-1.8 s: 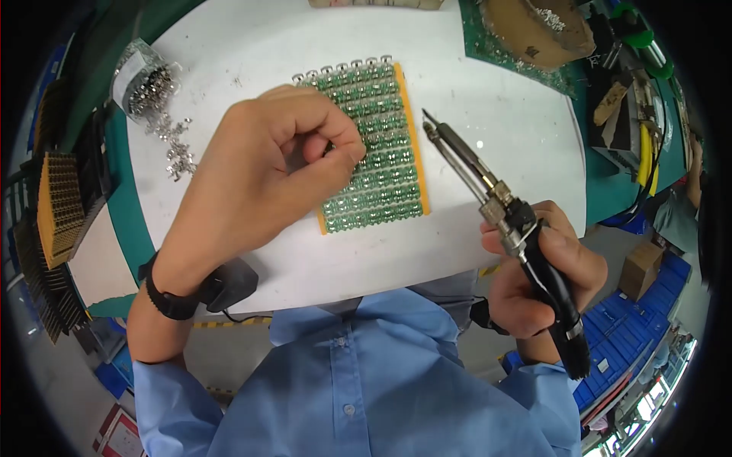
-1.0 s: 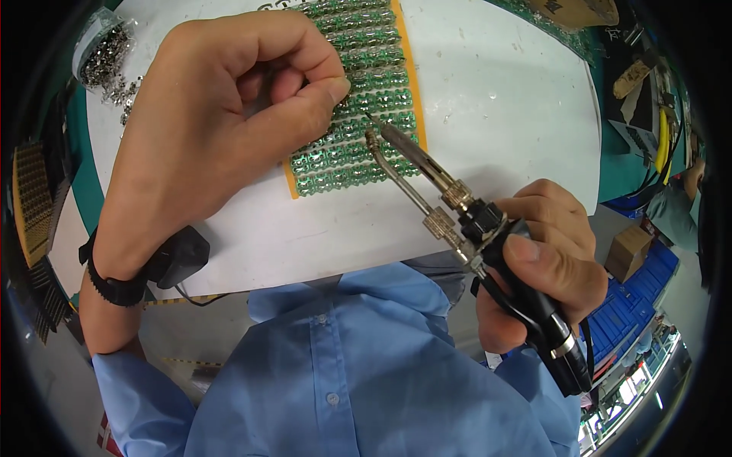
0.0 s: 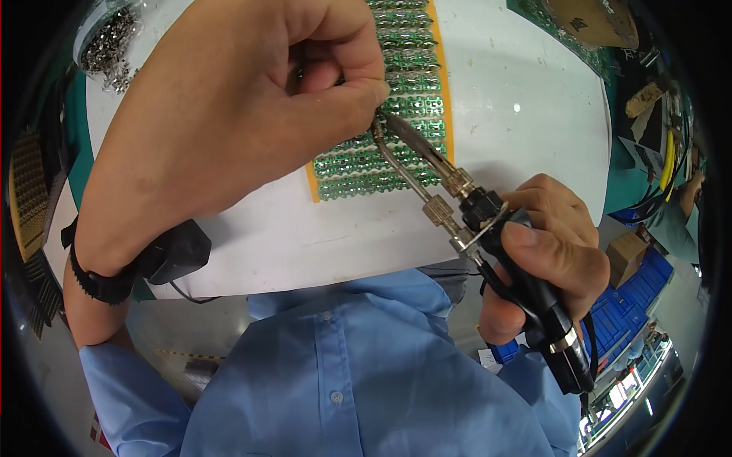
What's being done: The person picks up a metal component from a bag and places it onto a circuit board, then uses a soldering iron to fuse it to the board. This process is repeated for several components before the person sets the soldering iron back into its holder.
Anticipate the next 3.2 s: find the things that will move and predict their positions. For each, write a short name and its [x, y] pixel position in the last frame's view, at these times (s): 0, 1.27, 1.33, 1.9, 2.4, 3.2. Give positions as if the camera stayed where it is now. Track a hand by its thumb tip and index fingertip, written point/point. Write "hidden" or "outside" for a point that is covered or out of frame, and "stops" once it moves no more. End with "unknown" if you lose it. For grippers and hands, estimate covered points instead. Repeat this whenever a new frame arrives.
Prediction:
black soldering iron with solder feed tube: [485, 213] [476, 215] [475, 213] [484, 219] [491, 223] [644, 140]
small metal component: [380, 110] [363, 108] [365, 109] hidden hidden hidden
left hand: [387, 94]/[377, 97] [333, 150]/[359, 91] [332, 149]/[356, 92] [326, 156]/[349, 95] [330, 157]/[353, 92] [321, 150]/[337, 97]
right hand: [466, 355]/[506, 222] [474, 352]/[496, 232] [462, 361]/[499, 228] unknown

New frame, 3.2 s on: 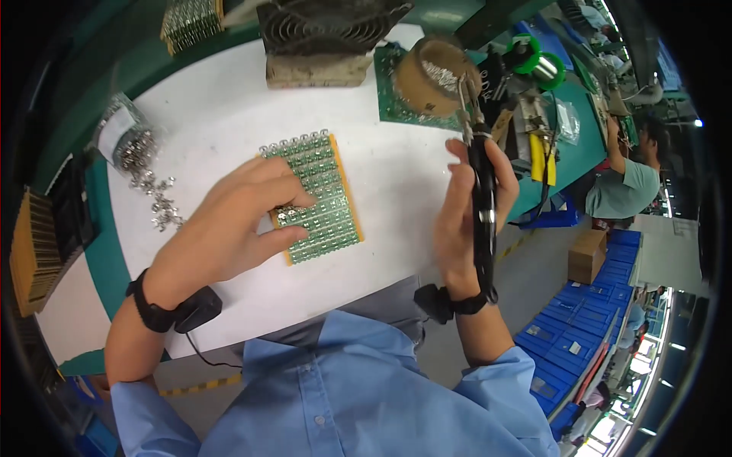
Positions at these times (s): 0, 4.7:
black soldering iron with solder feed tube: [482, 166] [459, 192]
right hand: [462, 171]/[487, 143] [445, 189]/[462, 160]

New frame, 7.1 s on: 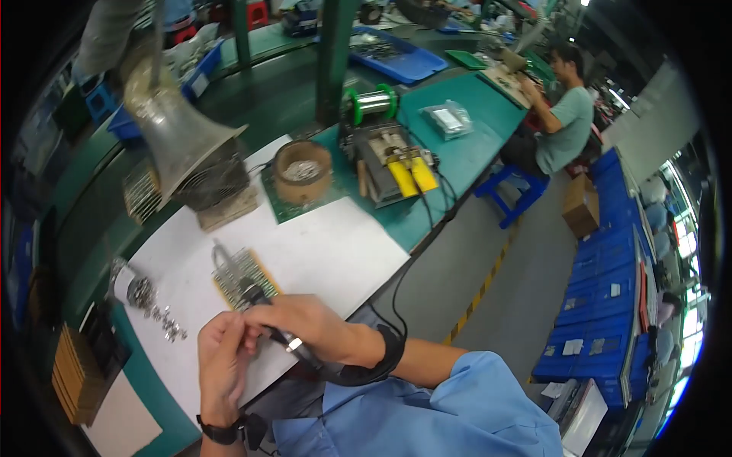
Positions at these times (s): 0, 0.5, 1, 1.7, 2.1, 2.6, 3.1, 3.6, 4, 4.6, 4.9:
black soldering iron with solder feed tube: [261, 305] [294, 307] [287, 306] [300, 310] [315, 262] [323, 293] [313, 306] [301, 301] stops
small metal component: hidden [264, 318] [261, 318] hidden hidden hidden [259, 286] [260, 290] [260, 293] hidden hidden
left hand: [239, 317]/[252, 325] [260, 324]/[265, 318] [254, 327]/[257, 320] [252, 322]/[253, 320] [239, 281]/[234, 284] [250, 295]/[247, 296] [256, 292]/[251, 292] [259, 288]/[254, 292] [257, 297]/[254, 290] [261, 314]/[256, 290] [260, 320]/[256, 291]
right hand: [268, 334]/[247, 320] [274, 327]/[279, 307] [268, 326]/[275, 306] [278, 325]/[283, 303] [313, 298]/[321, 260] [350, 328]/[333, 283] [336, 350]/[317, 300] [327, 349]/[299, 299] [320, 343]/[300, 298] stops

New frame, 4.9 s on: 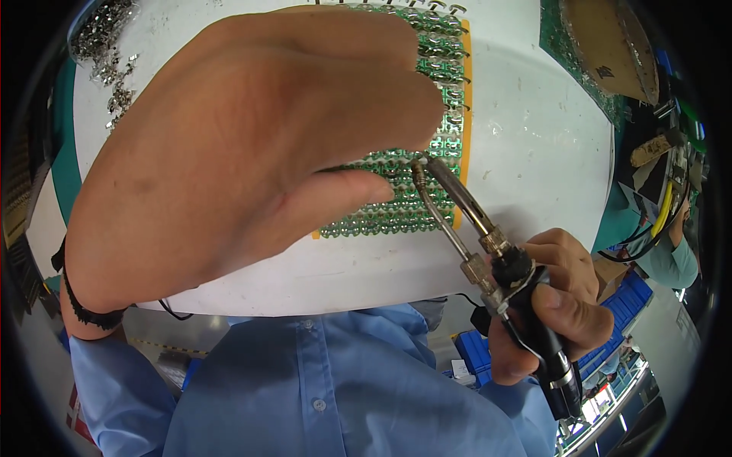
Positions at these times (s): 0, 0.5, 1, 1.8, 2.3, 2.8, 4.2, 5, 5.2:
black soldering iron with solder feed tube: [515, 268] [522, 268] [519, 274] [519, 277] [517, 276] hidden [620, 233] [617, 208] [614, 210]
left hand: [367, 213]/[421, 142] [384, 200]/[442, 139] [362, 205]/[418, 141] [357, 204]/[408, 146] [357, 205]/[409, 146] [370, 218]/[426, 154] [357, 191]/[394, 121] [124, 123]/[123, 115] [106, 117]/[112, 103]

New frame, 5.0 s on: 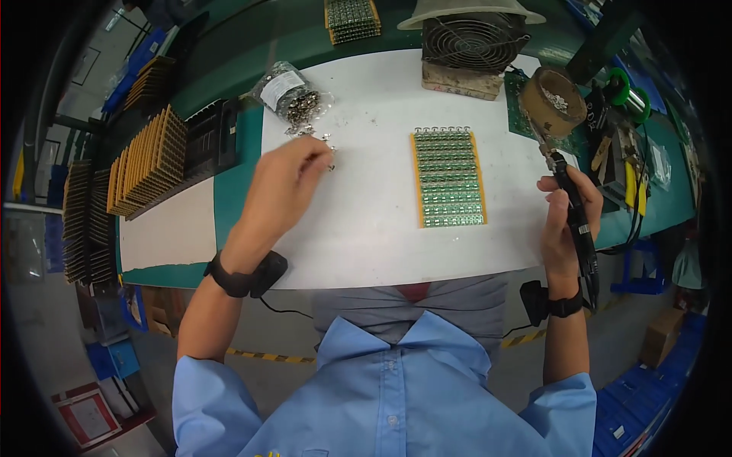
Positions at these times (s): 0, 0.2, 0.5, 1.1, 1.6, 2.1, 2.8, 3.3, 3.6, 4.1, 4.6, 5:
black soldering iron with solder feed tube: [567, 189] [565, 190] [565, 185] [492, 223] [532, 226] [557, 201] [541, 231] [519, 223] [518, 223] [518, 224] [524, 234] [521, 235]
small metal component: hidden hidden hidden [445, 238] [479, 239] hidden hidden hidden hidden [468, 186] hidden hidden
left hand: [328, 161]/[324, 158] [318, 154]/[317, 150] [329, 146]/[325, 145] [427, 229]/[426, 225] [469, 248]/[470, 238] [464, 178]/[458, 176] [465, 184]/[464, 180] [462, 180]/[461, 169] [465, 178]/[464, 167] [464, 208]/[465, 189] [453, 230]/[467, 192] [454, 232]/[466, 191]
right hand: [559, 194]/[571, 170] [558, 194]/[568, 170] [559, 195]/[570, 169] [461, 254]/[479, 226] [474, 257]/[528, 240] [522, 247]/[559, 208] [550, 302]/[554, 232] [526, 286]/[526, 223] [527, 281]/[526, 227] [527, 277]/[529, 227] [535, 284]/[536, 235] [534, 292]/[531, 236]

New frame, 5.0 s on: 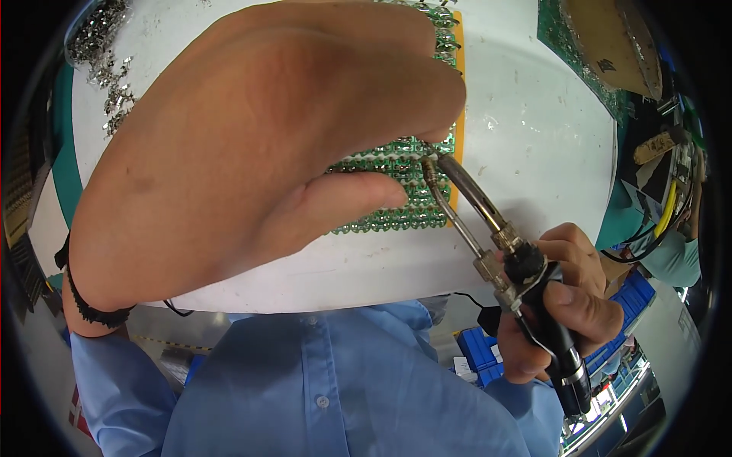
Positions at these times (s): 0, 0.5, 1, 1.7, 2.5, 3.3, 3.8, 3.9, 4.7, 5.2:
black soldering iron with solder feed tube: [526, 265] [524, 264] [539, 274] [536, 263] [642, 226] [630, 221] [611, 219] [603, 207] [613, 239] [459, 280]
small metal component: hidden hidden hidden hidden hidden hidden hidden hidden [143, 102] [343, 236]
left hand: [383, 223]/[430, 138] [380, 219]/[423, 133] [383, 218]/[432, 132] [364, 195]/[418, 118] [365, 198]/[404, 122] [199, 24]/outside [133, 113]/[124, 111] [133, 114]/[122, 116] [150, 124]/[137, 118] [321, 243]/[337, 207]
right hand: [508, 393]/[546, 288] [505, 393]/[547, 288] [518, 396]/[564, 298] [519, 383]/[565, 284] [611, 321]/[652, 251] [624, 255]/[642, 201] [604, 209]/[629, 176] [589, 201]/[619, 175] [576, 241]/[629, 210] [368, 262]/[413, 279]

